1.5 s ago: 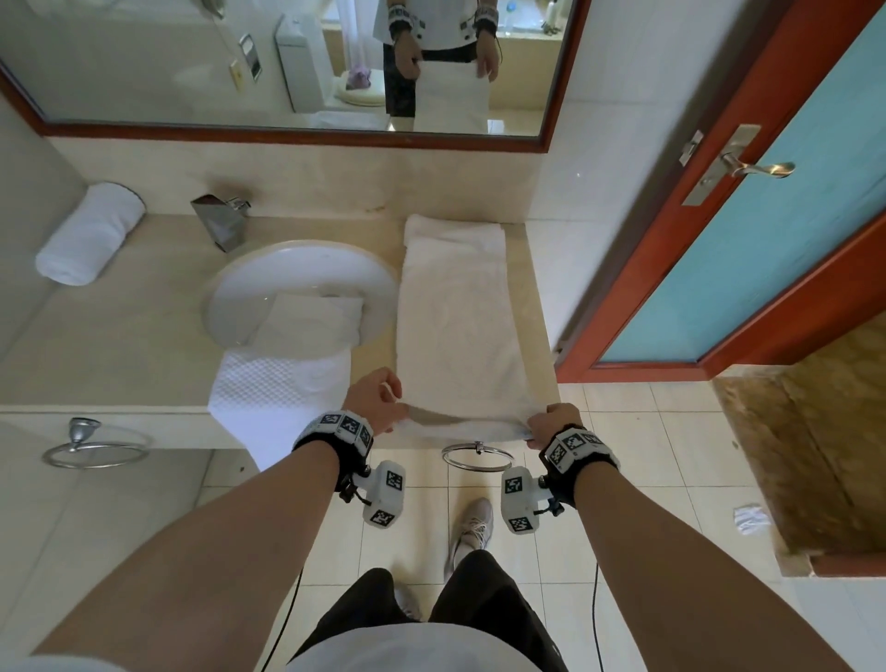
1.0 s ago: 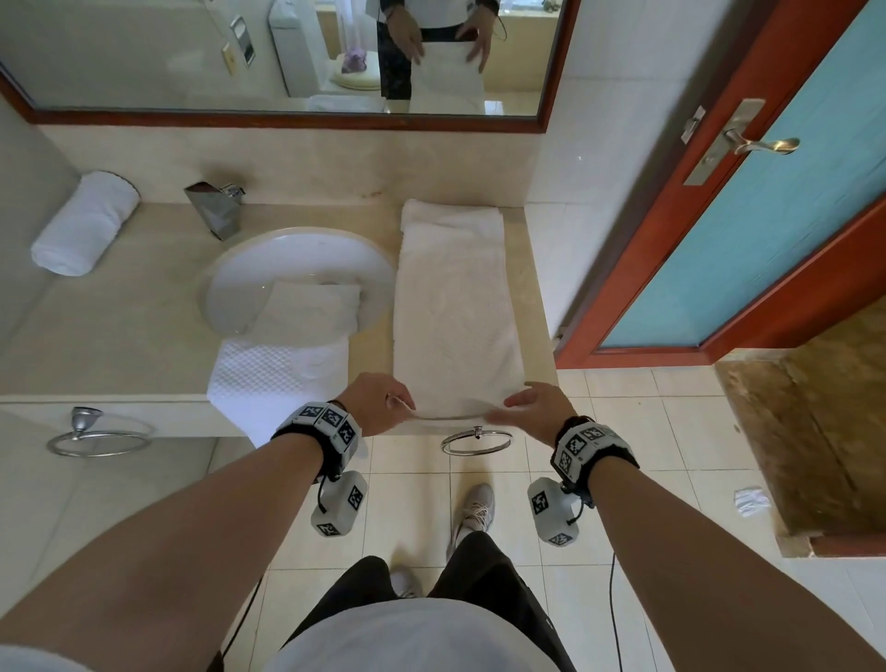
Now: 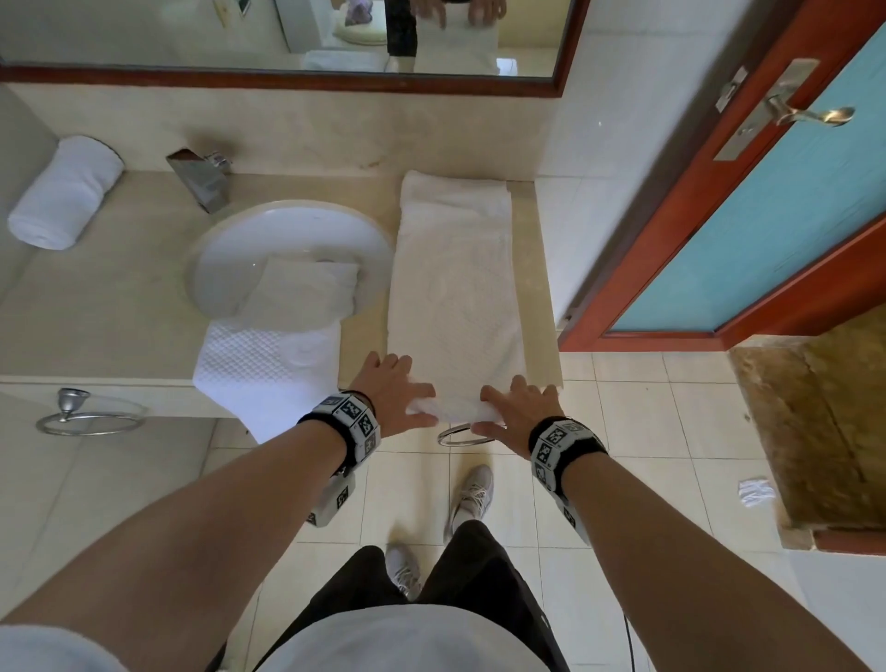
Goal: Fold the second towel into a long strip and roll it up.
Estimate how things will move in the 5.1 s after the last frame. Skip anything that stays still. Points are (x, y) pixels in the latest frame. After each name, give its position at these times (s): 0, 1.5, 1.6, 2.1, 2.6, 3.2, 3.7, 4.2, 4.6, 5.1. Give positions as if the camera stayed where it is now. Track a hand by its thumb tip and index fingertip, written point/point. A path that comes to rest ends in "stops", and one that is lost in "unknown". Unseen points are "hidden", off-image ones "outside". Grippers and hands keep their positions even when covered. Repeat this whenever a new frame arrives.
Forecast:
white textured towel: (454, 299) (451, 286) (452, 285) (453, 280) (454, 272) stops
left hand: (437, 421)/(427, 395) (442, 413)/(444, 380) (444, 408)/(444, 376) (435, 395)/(441, 373) (423, 397)/(438, 364) (430, 379)/(432, 372) (420, 378)/(431, 348) (409, 378)/(419, 341) (417, 358)/(424, 328) (429, 366)/(425, 332)
right hand: (473, 425)/(490, 400) (470, 389)/(470, 377) (464, 415)/(465, 375) (471, 408)/(471, 366) (476, 381)/(477, 369) (475, 394)/(464, 364) (463, 395)/(467, 350) (469, 375)/(467, 338) (458, 352)/(463, 342) (465, 368)/(464, 331)

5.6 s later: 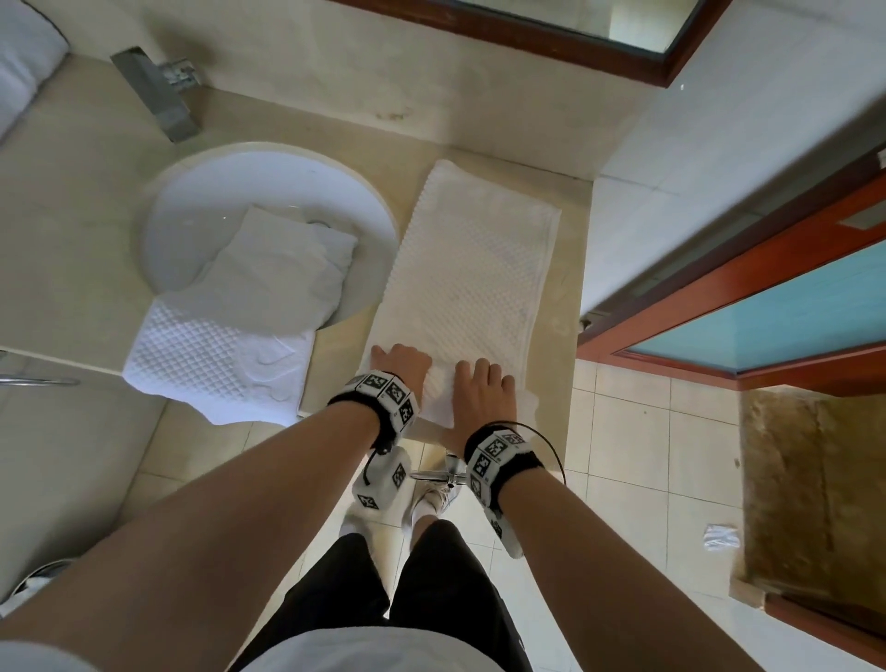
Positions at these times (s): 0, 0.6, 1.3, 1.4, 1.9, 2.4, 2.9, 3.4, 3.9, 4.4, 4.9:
white textured towel: (462, 299) (465, 291) (462, 288) (461, 287) (456, 274) (459, 268) (463, 262) (464, 264) (460, 270) (458, 277) (462, 278)
left hand: (414, 399)/(423, 367) (419, 391)/(427, 346) (422, 375)/(428, 334) (419, 374)/(427, 332) (420, 344)/(433, 304) (418, 340)/(431, 295) (422, 324)/(440, 290) (425, 323)/(437, 288) (432, 323)/(442, 281) (427, 318)/(434, 290) (429, 318)/(443, 271)
right hand: (448, 431)/(463, 375) (468, 397)/(465, 352) (451, 379)/(455, 344) (454, 379)/(457, 342) (466, 361)/(464, 337) (465, 345)/(471, 304) (481, 339)/(484, 301) (476, 322)/(480, 295) (476, 327)/(480, 286) (491, 323)/(490, 299) (473, 331)/(478, 290)

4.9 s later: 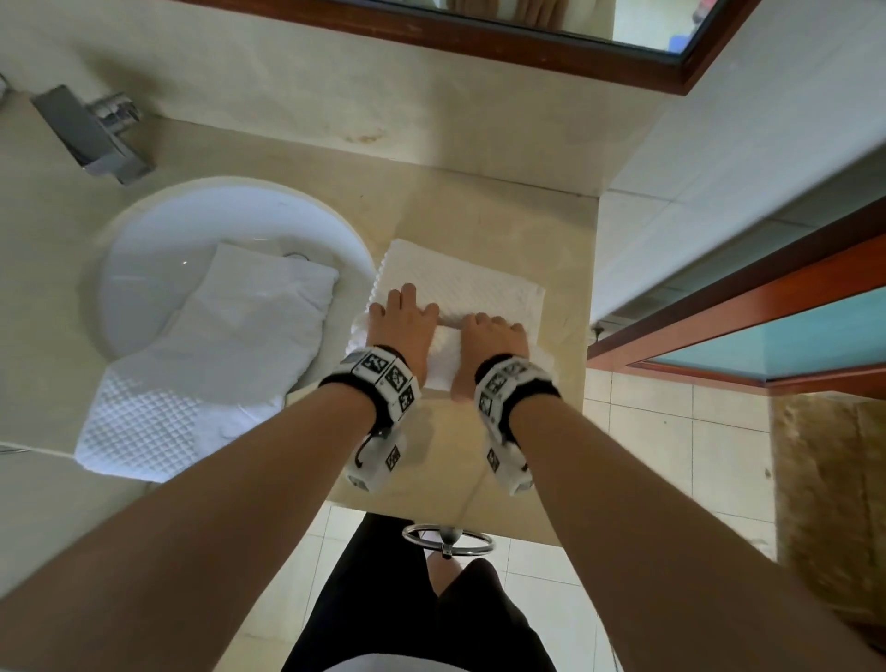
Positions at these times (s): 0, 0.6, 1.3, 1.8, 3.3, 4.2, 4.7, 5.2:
white textured towel: (447, 327) (448, 329) (450, 327) (450, 333) (454, 308) (271, 368) outside outside
left hand: (412, 375)/(425, 319) (419, 376)/(433, 313) (415, 361)/(432, 304) (423, 354)/(434, 301) (415, 324)/(450, 285) (231, 383)/(196, 293) outside outside
right hand: (461, 390)/(466, 339) (457, 381)/(462, 323) (474, 347)/(469, 304) (471, 356)/(468, 315) (451, 351)/(481, 289) (266, 462)/(319, 422) outside/(5, 325) outside

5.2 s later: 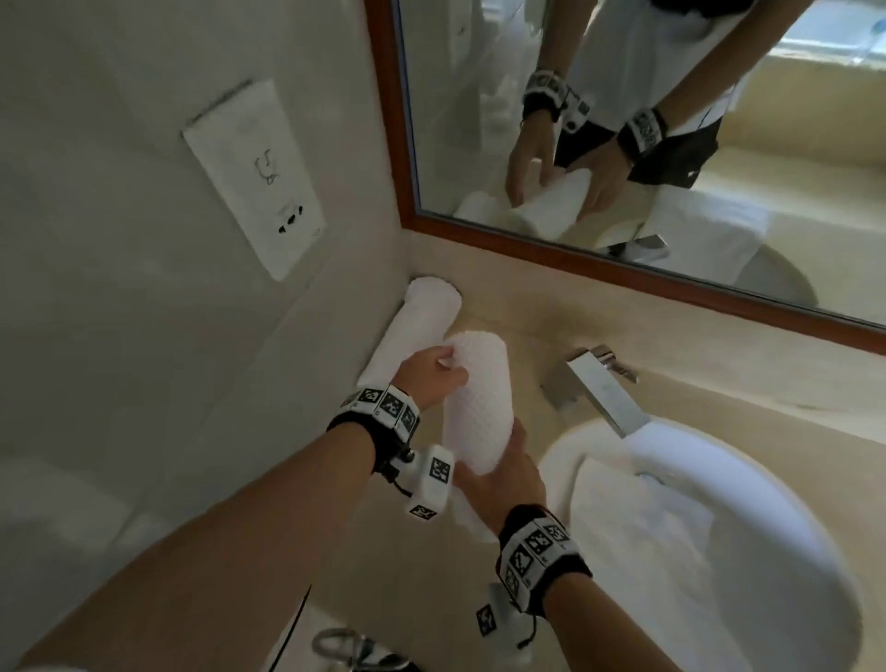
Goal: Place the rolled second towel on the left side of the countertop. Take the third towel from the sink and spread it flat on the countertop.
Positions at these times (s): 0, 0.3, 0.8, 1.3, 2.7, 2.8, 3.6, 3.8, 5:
white textured towel: (478, 402) (481, 368) (465, 359) (460, 354) (444, 359) stops
white textured towel: (651, 568) (651, 568) (651, 568) (651, 568) (593, 626) (604, 634) (657, 664) outside outside
left hand: (463, 373)/(452, 351) (484, 331)/(473, 316) (476, 330)/(469, 299) (475, 362)/(494, 332) (587, 553)/(580, 534) (604, 562)/(587, 526) (741, 591)/(763, 563) (755, 622)/(795, 603) (678, 623)/(643, 571)
right hand: (451, 463)/(512, 417) (455, 418)/(513, 381) (428, 399)/(492, 363) (420, 418)/(465, 365) (625, 558)/(611, 545) (632, 573)/(617, 555) (754, 586)/(736, 614) (779, 609)/(782, 619) outside

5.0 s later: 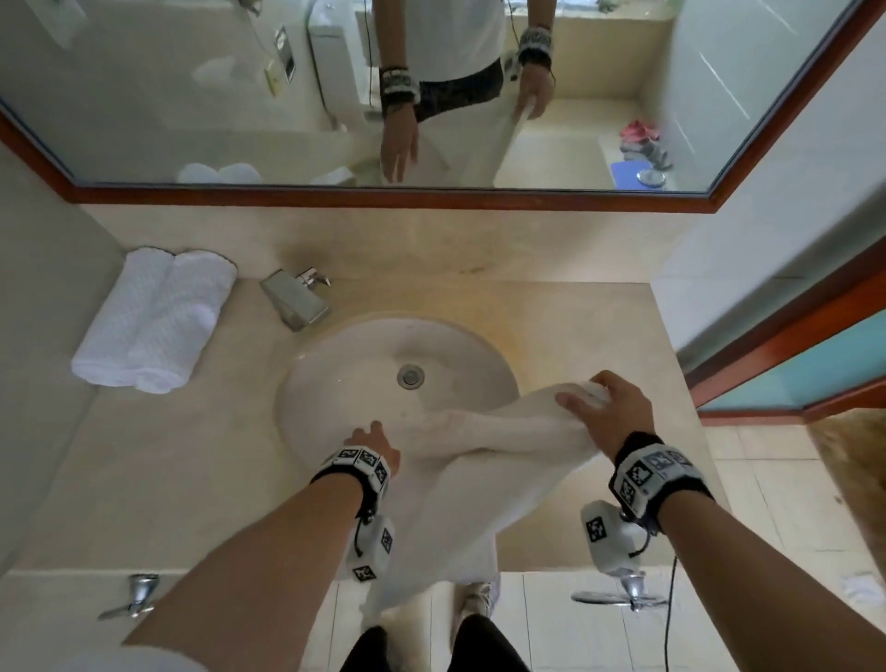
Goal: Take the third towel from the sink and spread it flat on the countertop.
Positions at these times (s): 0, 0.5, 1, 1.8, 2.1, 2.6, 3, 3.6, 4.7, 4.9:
white textured towel: (464, 485) (559, 458) (577, 412) (573, 388) (570, 395) (565, 392) (561, 402) (577, 417) (585, 463) (588, 462)
left hand: (395, 449)/(374, 426) (458, 425)/(456, 382) (509, 315)/(513, 286) (488, 338)/(488, 292) (533, 353)/(521, 313) (533, 346)/(505, 303) (530, 350)/(505, 303) (505, 471)/(498, 425) (514, 590)/(499, 510) (511, 593)/(498, 504)
right hand: (564, 393)/(584, 398) (691, 323)/(691, 326) (679, 299)/(679, 301) (629, 312)/(639, 277) (593, 352)/(601, 324) (588, 361)/(611, 324) (587, 366)/(609, 320) (621, 456)/(631, 424) (666, 558)/(689, 520) (697, 558)/(706, 528)

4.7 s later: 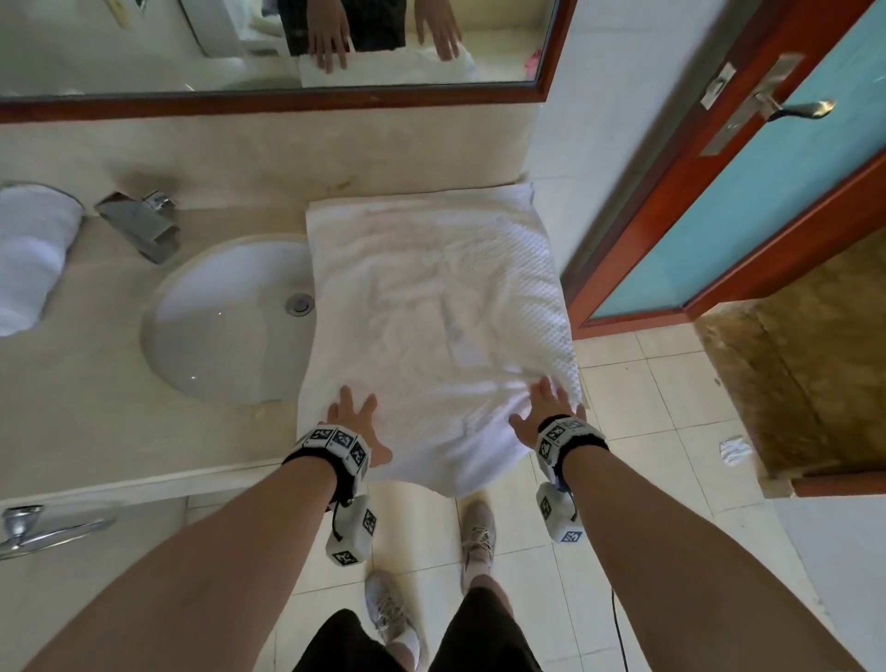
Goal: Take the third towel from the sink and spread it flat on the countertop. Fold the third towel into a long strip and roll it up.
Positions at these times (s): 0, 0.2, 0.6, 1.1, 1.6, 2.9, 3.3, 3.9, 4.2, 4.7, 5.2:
white textured towel: (438, 339) (440, 338) (438, 333) (439, 345) (444, 333) (427, 302) (420, 300) (475, 279) (481, 289) (485, 279) (473, 282)
left hand: (382, 457)/(370, 396) (380, 461)/(370, 392) (380, 460)/(372, 390) (376, 462)/(376, 389) (373, 424)/(375, 395) (333, 235)/(298, 219) (299, 236)/(297, 217) (443, 185)/(444, 160) (511, 209)/(507, 190) (467, 205)/(464, 194) (451, 203)/(444, 197)
right hand: (515, 412)/(538, 380) (539, 406)/(549, 383) (537, 412)/(560, 406) (582, 390)/(606, 385) (522, 388)/(526, 360) (474, 260)/(492, 227) (458, 256)/(500, 216) (492, 255)/(491, 230) (498, 265)/(487, 240) (501, 217)/(515, 217) (514, 215)/(513, 212)

